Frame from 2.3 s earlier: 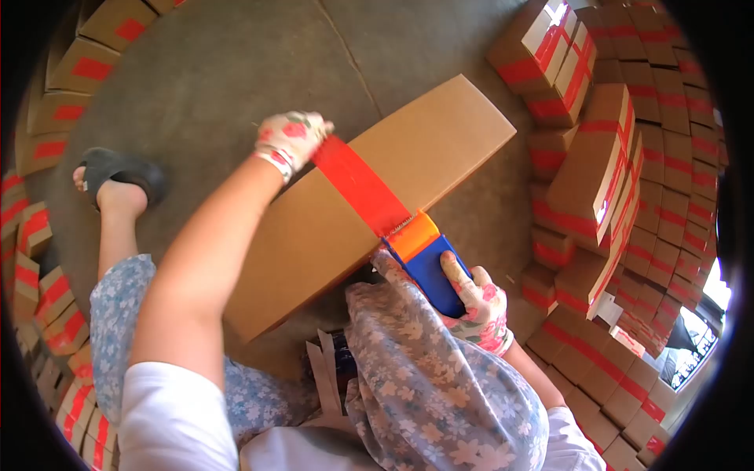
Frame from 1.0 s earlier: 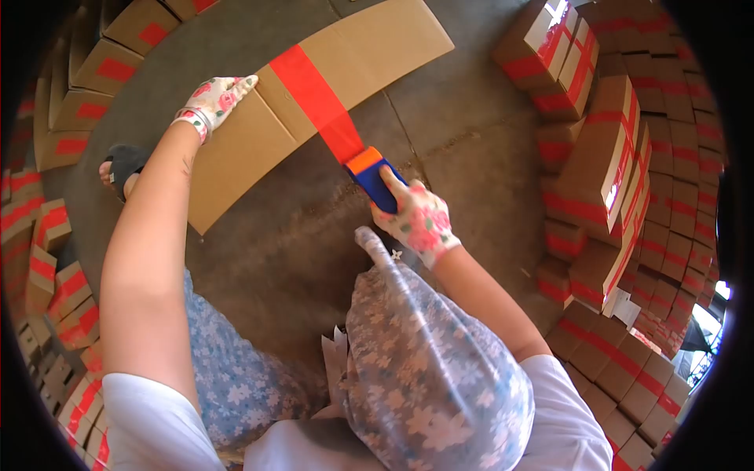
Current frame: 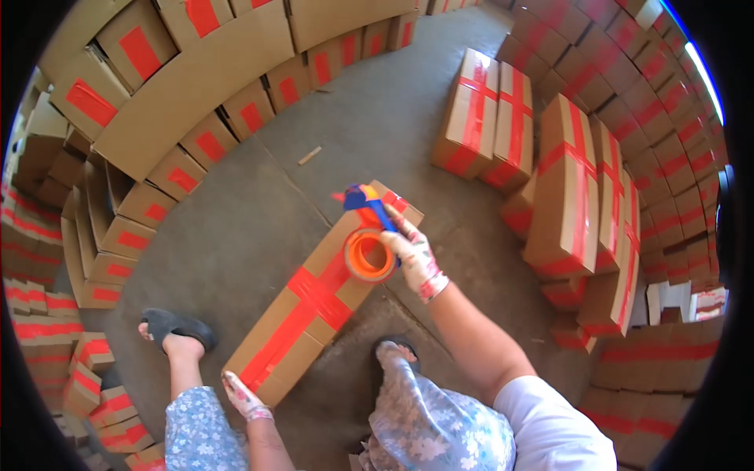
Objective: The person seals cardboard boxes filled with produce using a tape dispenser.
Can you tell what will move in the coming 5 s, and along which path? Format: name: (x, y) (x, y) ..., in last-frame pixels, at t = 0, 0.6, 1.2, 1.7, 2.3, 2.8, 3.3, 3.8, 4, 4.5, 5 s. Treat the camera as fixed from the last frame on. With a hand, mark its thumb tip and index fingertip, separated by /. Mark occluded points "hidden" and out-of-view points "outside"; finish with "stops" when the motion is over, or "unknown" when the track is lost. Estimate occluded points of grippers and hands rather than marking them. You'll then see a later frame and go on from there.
blue and orange tape dispenser: (369, 230) (419, 243) hidden hidden hidden hidden hidden (402, 286) (286, 218) (274, 231) (283, 256)
long cardboard box with red tape: (322, 294) (415, 105) (416, 70) stops
long cardboard produce box: (85, 273) (85, 273) (85, 273) (85, 273) (77, 254) (81, 265) (115, 361) (99, 375) (87, 358) stops
long cardboard produce box: (97, 250) (97, 250) (97, 250) (97, 250) (93, 234) (99, 238) (142, 335) (119, 346) (124, 352) stops
long cardboard produce box: (112, 218) (112, 218) (112, 218) (112, 218) (112, 218) (112, 218) (112, 218) (112, 218) (112, 218) (110, 203) (129, 287)
long cardboard produce box: (135, 198) (135, 198) (135, 198) (135, 198) (135, 198) (135, 198) (135, 198) (135, 198) (135, 198) (135, 186) (160, 254)
left hand: (224, 372)/(221, 368) (395, 195)/(384, 175) (197, 405)/(196, 389) (200, 298)/(202, 290) (95, 251)/(85, 254) (97, 283)/(102, 291) (156, 425)/(157, 430) (124, 400)/(125, 395) (87, 283)/(88, 276) (126, 217)/(126, 227) (181, 331)/(179, 343)
right hand: (382, 235)/(384, 208) (441, 250)/(438, 215) (456, 353)/(453, 321) (415, 318)/(419, 299) (333, 320)/(350, 296) (180, 230)/(212, 190) (341, 342)/(360, 294) (412, 305)/(415, 259) (298, 242)/(291, 180) (256, 249)/(302, 204) (286, 293)/(311, 216)

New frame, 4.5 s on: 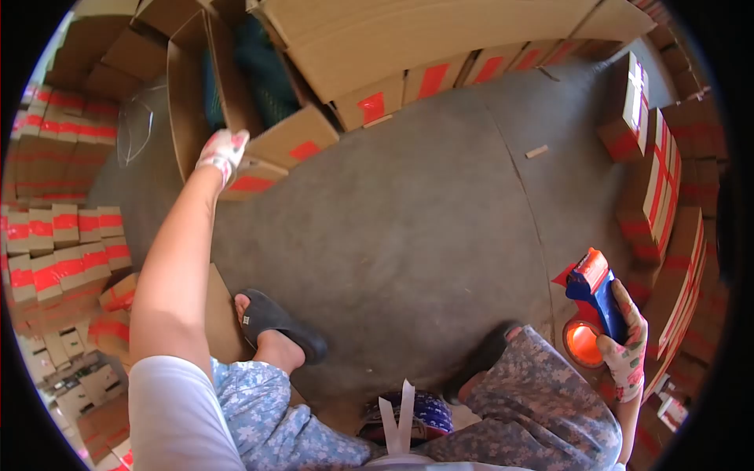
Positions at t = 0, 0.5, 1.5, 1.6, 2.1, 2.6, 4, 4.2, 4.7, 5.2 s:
blue and orange tape dispenser: (591, 304) (618, 354) (600, 384) (600, 380) (610, 345) (634, 343) (552, 352) (551, 357) (504, 349) (513, 352)
long cardboard produce box: (210, 106) (252, 261) (252, 270) (252, 265) (288, 281) stops
long cardboard produce box: (269, 88) (333, 227) (333, 289) (335, 288) (400, 304) (517, 334) (527, 319) (530, 324) (514, 313) (521, 323)
left hand: (244, 133)/(236, 145) (343, 332)/(323, 337) (286, 374)/(268, 369) (286, 362)/(273, 352) (440, 328)/(433, 321) (492, 371)/(494, 363) (531, 291)/(552, 272) (486, 315)/(512, 282) (441, 310)/(450, 276) (484, 325)/(495, 326)
right hand: (600, 339)/(613, 283) (619, 389)/(641, 327) (602, 403)/(624, 361) (601, 399)/(623, 357) (612, 371)/(632, 325) (627, 359)/(650, 339) (566, 356)/(560, 331) (563, 369)/(558, 338) (520, 361)/(526, 341) (528, 363)/(535, 350)

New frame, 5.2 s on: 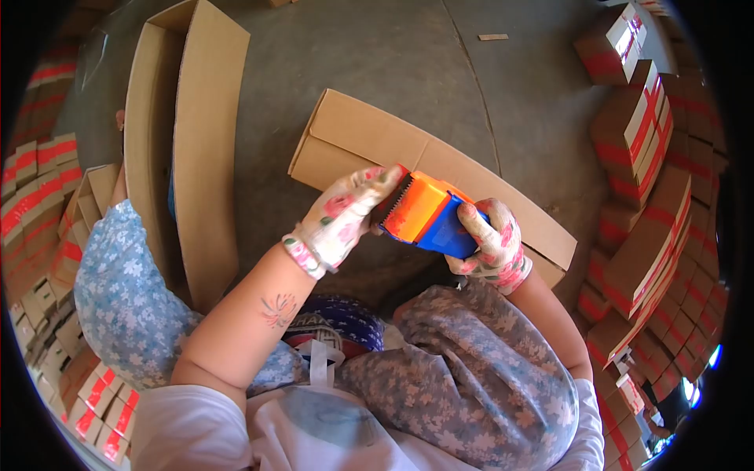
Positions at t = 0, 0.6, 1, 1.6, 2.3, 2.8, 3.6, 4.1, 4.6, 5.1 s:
blue and orange tape dispenser: (429, 217) (382, 166) (379, 166) (546, 274) (570, 292) (554, 264) (563, 201) (527, 269) (537, 260) (511, 276)
long cardboard produce box: (434, 177) (432, 181) (445, 188) (461, 222) (475, 232) (456, 213) (449, 192) (481, 223) (492, 233) (492, 233)
left hand: (383, 170)/(401, 182) (311, 116)/(313, 124) (317, 90)/(330, 100) (502, 211)/(518, 172) (481, 199)/(492, 174) (431, 159)/(442, 127) (441, 198)/(438, 145) (464, 258)/(490, 228) (504, 246)/(501, 241) (505, 212)/(491, 213)
right hand: (454, 244)/(454, 206) (417, 216)/(394, 151) (411, 219)/(394, 152) (556, 306)/(556, 270) (574, 313)/(576, 288) (559, 275)/(560, 246) (561, 214)/(598, 203) (504, 295)/(516, 298) (524, 290)/(551, 265) (505, 310)/(529, 279)

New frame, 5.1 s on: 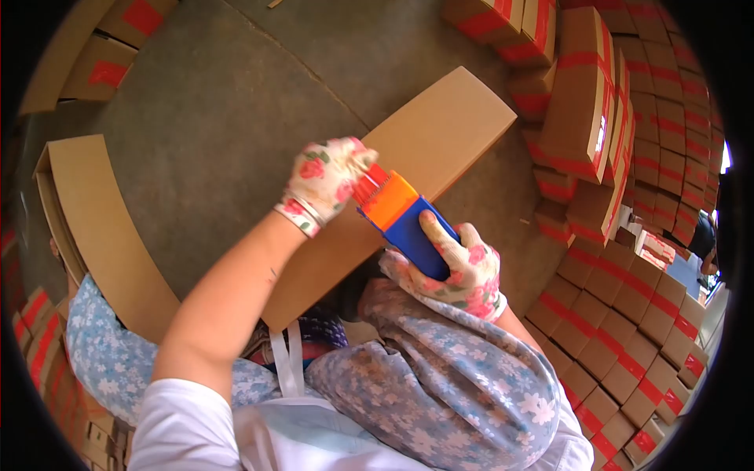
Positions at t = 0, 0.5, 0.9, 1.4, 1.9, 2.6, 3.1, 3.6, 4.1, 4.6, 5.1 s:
blue and orange tape dispenser: (406, 221) (429, 242) (360, 158) (401, 218) (353, 154) (377, 115) (417, 116) (401, 159) (398, 148) (404, 129) (333, 148)
long cardboard produce box: (97, 230) (97, 230) (97, 230) (97, 230) (97, 230) (97, 230) (97, 230) (97, 230) (145, 230) (231, 238) (209, 268)
long cardboard produce box: (389, 188) (371, 193) (341, 173) (319, 123) (325, 98) (316, 115) outside outside stops
left hand: (369, 147)/(358, 156) (327, 158)/(323, 151) (347, 226)/(313, 155) (253, 110)/(244, 90) (254, 98)/(245, 83) (247, 256)/(217, 243) (263, 9)/(245, 27) (120, 167)/(77, 152) (219, 243)/(220, 244) (155, 300)/(145, 300) (168, 299)/(161, 304)
right hand: (421, 262)/(426, 218) (427, 274)/(441, 233) (373, 210)/(380, 151) (398, 256)/(415, 209) (356, 165)/(357, 133) (397, 117)/(389, 88) (445, 119)/(415, 103) (430, 165)/(413, 134) (419, 182)/(434, 109) (458, 149)/(415, 107) (372, 160)/(319, 130)

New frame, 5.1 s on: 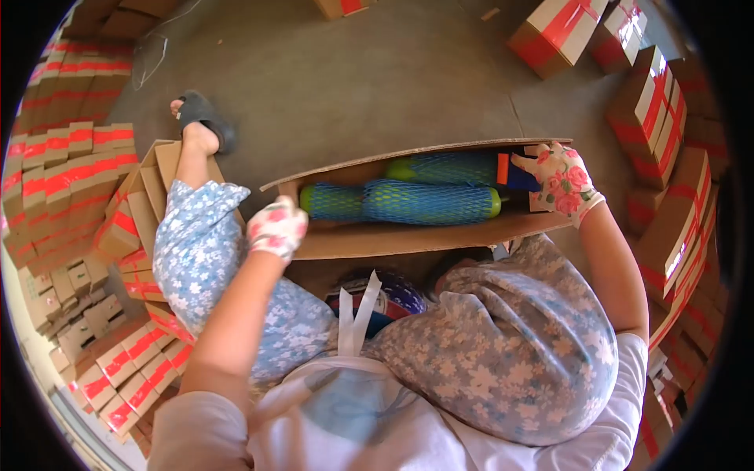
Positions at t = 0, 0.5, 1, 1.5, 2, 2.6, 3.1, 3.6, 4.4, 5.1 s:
blue and orange tape dispenser: (520, 173) (532, 174) (477, 216) (488, 141) (443, 150) (353, 184) (348, 175) (365, 177) (571, 204) (596, 198)
long cardboard produce box: (412, 200) (418, 190) (427, 194) (410, 197) (405, 170) (360, 163) (411, 167) (403, 171) (433, 193) (441, 195)
left hand: (300, 210)/(284, 211) (354, 213)/(338, 219) (373, 186)/(383, 151) (385, 241)/(378, 188) (382, 218)/(385, 165) (308, 168)/(331, 167) (290, 165)/(299, 172) (301, 145)/(282, 144) (445, 168)/(439, 138) (415, 171)/(412, 143)
right hand: (541, 197)/(517, 156) (556, 213)/(540, 157) (489, 206)/(475, 195) (503, 155)/(497, 113) (464, 173)/(453, 122) (396, 200)/(346, 167) (381, 199)/(347, 163) (411, 200)/(371, 164) (598, 230)/(576, 195) (617, 225)/(602, 196)

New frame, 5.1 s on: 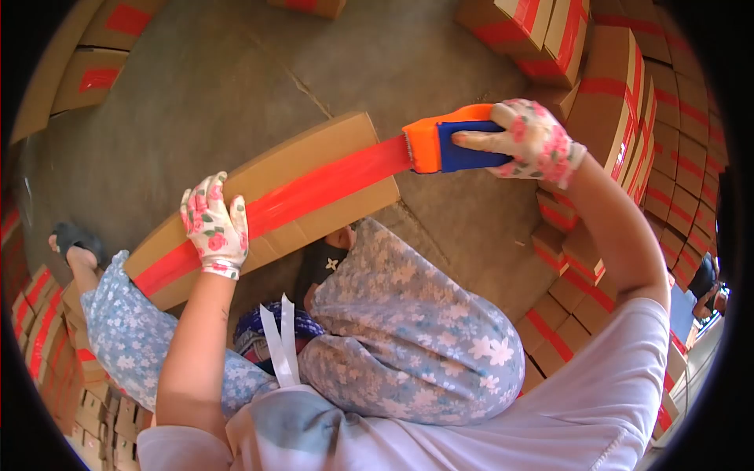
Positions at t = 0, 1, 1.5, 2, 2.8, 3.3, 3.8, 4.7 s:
blue and orange tape dispenser: (454, 144) (478, 123) (423, 96) (421, 189) (286, 266) (279, 263) (321, 277) (200, 168)
long cardboard produce box: (271, 210) (267, 194) (292, 178) (293, 221) (289, 232) (289, 232) (335, 225) (236, 170)
left hand: (237, 198)/(222, 175) (401, 165)/(383, 168) (246, 197)/(222, 178) (344, 255)/(345, 206) (261, 209)/(291, 220) (263, 195)/(271, 198) (266, 207)/(266, 201) (196, 172)/(182, 149)
right hand: (499, 162)/(455, 141) (482, 146)/(488, 112) (445, 104)/(431, 87) (448, 212)/(452, 144) (313, 297)/(285, 263) (298, 297)/(286, 254) (330, 307)/(328, 264) (220, 211)/(218, 160)

